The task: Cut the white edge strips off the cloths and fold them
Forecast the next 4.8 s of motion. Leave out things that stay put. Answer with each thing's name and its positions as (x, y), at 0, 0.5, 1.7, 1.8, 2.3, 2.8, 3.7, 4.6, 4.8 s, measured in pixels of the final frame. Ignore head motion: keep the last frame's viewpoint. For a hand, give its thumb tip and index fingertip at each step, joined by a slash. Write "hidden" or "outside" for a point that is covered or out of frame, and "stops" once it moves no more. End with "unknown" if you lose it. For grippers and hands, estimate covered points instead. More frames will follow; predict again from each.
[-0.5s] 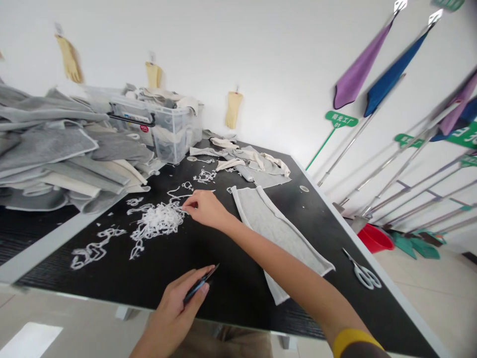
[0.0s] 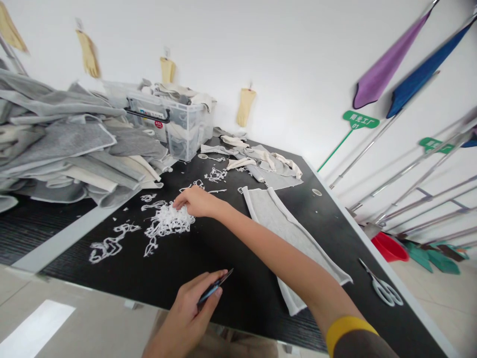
blue thread snips: (214, 287) (215, 288) (215, 290) (214, 290) (211, 290) (214, 288) (255, 237) (251, 241) (250, 241)
short white edge strip: (173, 206) (181, 190) (176, 208) (176, 209) hidden hidden hidden hidden hidden
left hand: (216, 294)/(223, 273) (218, 293)/(224, 274) (219, 293)/(226, 276) (219, 293)/(226, 277) (217, 290)/(223, 274) (224, 289)/(225, 272) (266, 236)/(265, 226) (263, 238)/(263, 230) (262, 240)/(262, 231)
right hand: (188, 206)/(173, 210) (188, 185)/(186, 191) (183, 208)/(179, 212) (181, 208)/(180, 211) (236, 207)/(221, 208) (291, 245)/(283, 244) (293, 247)/(283, 246) (296, 247)/(286, 244) (300, 246)/(291, 242)

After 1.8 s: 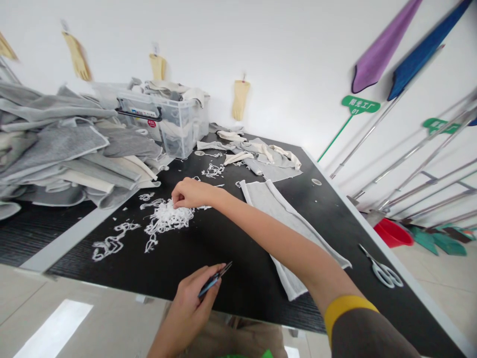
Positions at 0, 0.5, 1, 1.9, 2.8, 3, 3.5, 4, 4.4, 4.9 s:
grey cloth with white edging: (286, 227) (286, 227) (286, 227) (286, 227) (286, 227) (286, 227) (286, 227) (286, 227) (283, 239) (283, 233)
blue thread snips: (213, 280) (211, 280) (213, 278) (251, 228) (248, 232) (247, 232) (248, 238) (250, 241) stops
left hand: (218, 282)/(225, 267) (216, 280)/(222, 265) (222, 278)/(224, 263) (262, 226)/(262, 217) (259, 229)/(259, 221) (258, 230)/(259, 222) (255, 237)/(257, 232) (255, 240)/(259, 237) (253, 241)/(260, 237) (250, 244)/(259, 241)
right hand: (177, 204)/(177, 207) (229, 199)/(214, 201) (289, 234)/(280, 234) (291, 236)/(282, 235) (294, 236)/(284, 234) (298, 234)/(289, 232) (302, 232)/(295, 229) (294, 198)/(289, 195) (239, 182)/(240, 176) (237, 176)/(237, 178)

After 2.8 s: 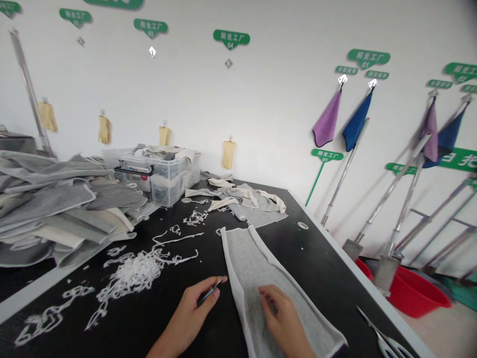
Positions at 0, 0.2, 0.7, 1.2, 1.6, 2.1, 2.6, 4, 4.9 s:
grey cloth with white edging: (268, 283) (268, 283) (268, 283) (268, 283) (263, 299) (261, 289) (255, 278) (253, 256) (252, 256)
blue thread snips: (209, 291) (208, 291) (211, 299) (214, 304) (215, 305) (218, 306) (213, 274) (229, 207) (234, 207)
looped white edge strip: (219, 232) (219, 232) (219, 232) (219, 232) (218, 231) (216, 224) (230, 213) (242, 201) (242, 201)
left hand: (220, 286)/(226, 276) (219, 288)/(225, 277) (218, 299)/(225, 291) (219, 303)/(227, 298) (217, 304)/(227, 299) (215, 309)/(227, 304) (219, 267)/(225, 265) (237, 205)/(239, 211) (241, 206)/(240, 210)
right hand: (265, 295)/(256, 292) (269, 292)/(260, 289) (275, 289)/(269, 285) (260, 246)/(257, 242) (217, 229)/(219, 222) (216, 223)/(216, 225) (232, 210)/(232, 213) (244, 198)/(243, 199) (243, 198)/(243, 200)

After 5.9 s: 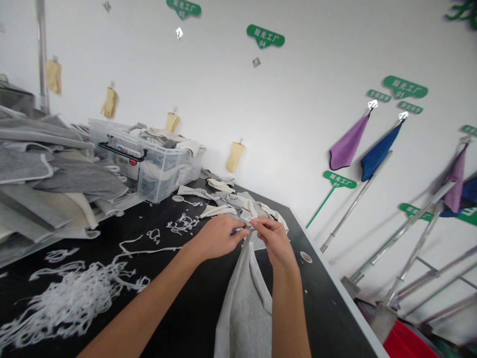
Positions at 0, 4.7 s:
grey cloth with white edging: (250, 313) outside
blue thread snips: (240, 230) (216, 354)
left hand: (248, 232)/(244, 235) (231, 354)/(225, 325)
right hand: (252, 221)/(251, 223) (278, 234)/(275, 236)

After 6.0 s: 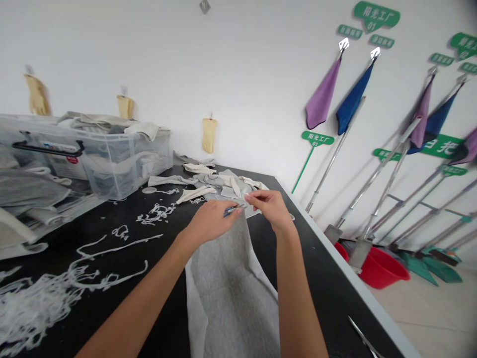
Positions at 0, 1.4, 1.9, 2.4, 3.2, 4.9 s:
grey cloth with white edging: (235, 293) (233, 297) (233, 296) (233, 296) (236, 322) (236, 322)
blue thread snips: (233, 210) (235, 214) (231, 213) (230, 213) (217, 213) hidden
left hand: (242, 209)/(241, 207) (238, 209)/(239, 217) (242, 214)/(243, 214) (241, 215)/(241, 215) (225, 215)/(223, 211) unknown
right hand: (244, 197)/(246, 199) (242, 199)/(244, 202) (241, 200)/(243, 202) (241, 199)/(243, 202) (246, 192)/(247, 193) (57, 266)/(48, 261)

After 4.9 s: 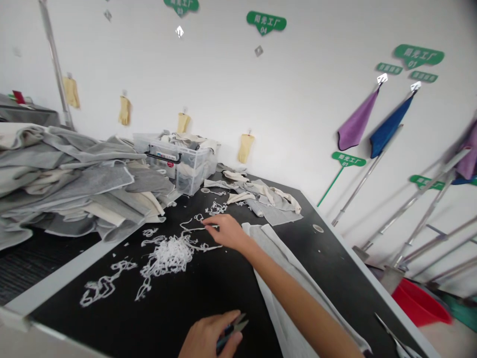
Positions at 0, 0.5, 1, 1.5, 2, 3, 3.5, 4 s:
grey cloth with white edging: (294, 288) (294, 288) (294, 288) (292, 298) (303, 300) (272, 270) (272, 270) (277, 267)
blue thread snips: hidden (235, 312) (236, 303) (238, 300) (250, 322) (250, 322) (250, 322) hidden
right hand: (208, 228)/(201, 226) (335, 311)/(318, 298) outside/(346, 329) (371, 349)/(355, 346) (373, 316)/(366, 316) (306, 245)/(304, 254) (297, 281)/(301, 268) (305, 277)/(304, 273)

